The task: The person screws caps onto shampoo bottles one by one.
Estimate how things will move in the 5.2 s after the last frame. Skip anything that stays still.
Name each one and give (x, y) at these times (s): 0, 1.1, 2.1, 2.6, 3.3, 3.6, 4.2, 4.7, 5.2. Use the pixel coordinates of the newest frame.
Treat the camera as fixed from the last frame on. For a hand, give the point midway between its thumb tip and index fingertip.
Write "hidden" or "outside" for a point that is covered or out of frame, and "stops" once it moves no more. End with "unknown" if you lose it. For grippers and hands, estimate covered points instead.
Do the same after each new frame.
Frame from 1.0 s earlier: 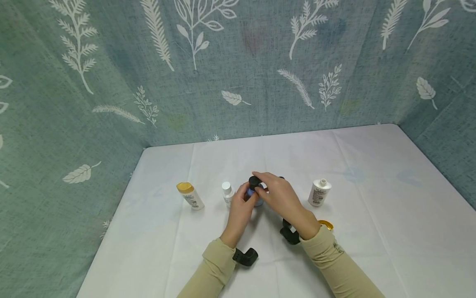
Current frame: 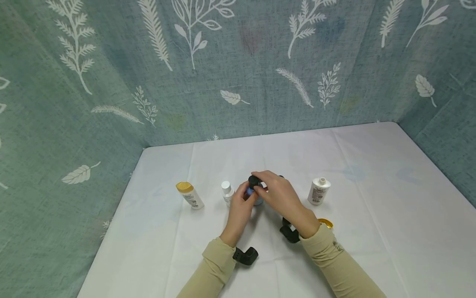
right hand: (244, 180) (246, 179) (244, 180) (244, 181) (244, 181) (243, 180) (244, 181) (244, 178) (251, 170)

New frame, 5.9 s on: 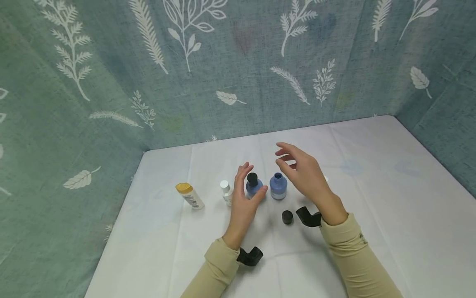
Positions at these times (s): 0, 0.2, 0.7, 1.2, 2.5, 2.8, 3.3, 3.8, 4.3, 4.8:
black bottle cap: (287, 217) (287, 217) (287, 217) (287, 217) (285, 219) (284, 217) (288, 211) (294, 206) (293, 193) (288, 177)
left hand: (250, 176) (254, 179) (264, 180) (268, 173) (270, 175) (269, 175) (271, 176) stops
right hand: (267, 153) (270, 152) (278, 165) (278, 171) (276, 218) (277, 221) (278, 213) (281, 205) (280, 191) (275, 176)

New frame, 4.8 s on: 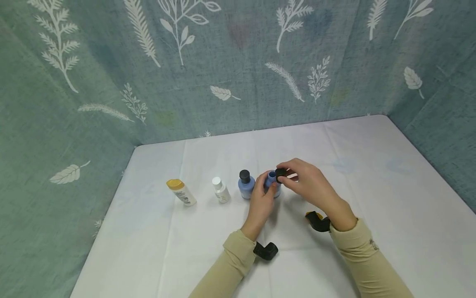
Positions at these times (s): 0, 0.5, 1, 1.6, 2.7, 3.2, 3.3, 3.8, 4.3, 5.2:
black bottle cap: (281, 175) (273, 169) (272, 171) stops

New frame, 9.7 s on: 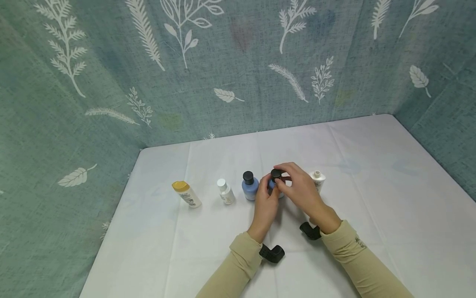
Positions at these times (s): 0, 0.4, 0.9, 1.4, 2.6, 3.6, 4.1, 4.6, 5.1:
left hand: (268, 177) (269, 178) (269, 178) (268, 178) (269, 178) (268, 175) (268, 172) (275, 174) (283, 170)
right hand: (267, 173) (266, 174) (267, 171) (268, 172) (265, 174) (265, 171) (275, 161) (289, 159) (305, 186)

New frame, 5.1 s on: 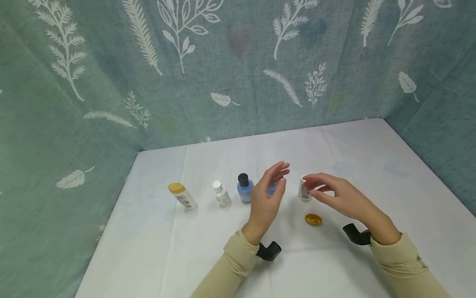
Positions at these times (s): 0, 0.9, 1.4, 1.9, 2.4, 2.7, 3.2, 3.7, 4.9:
golden oval cap: (314, 219) (312, 218) (313, 216) (311, 207) (319, 194) (322, 182) (316, 172) (309, 166) (303, 171)
white oval shampoo bottle: (305, 190) (306, 185) (306, 183) (301, 180) stops
left hand: (276, 171) (299, 177) (301, 178) (297, 175) stops
right hand: (297, 187) (299, 215) (300, 220) (300, 210) (308, 196) (312, 185) (306, 173) (301, 166) (296, 174)

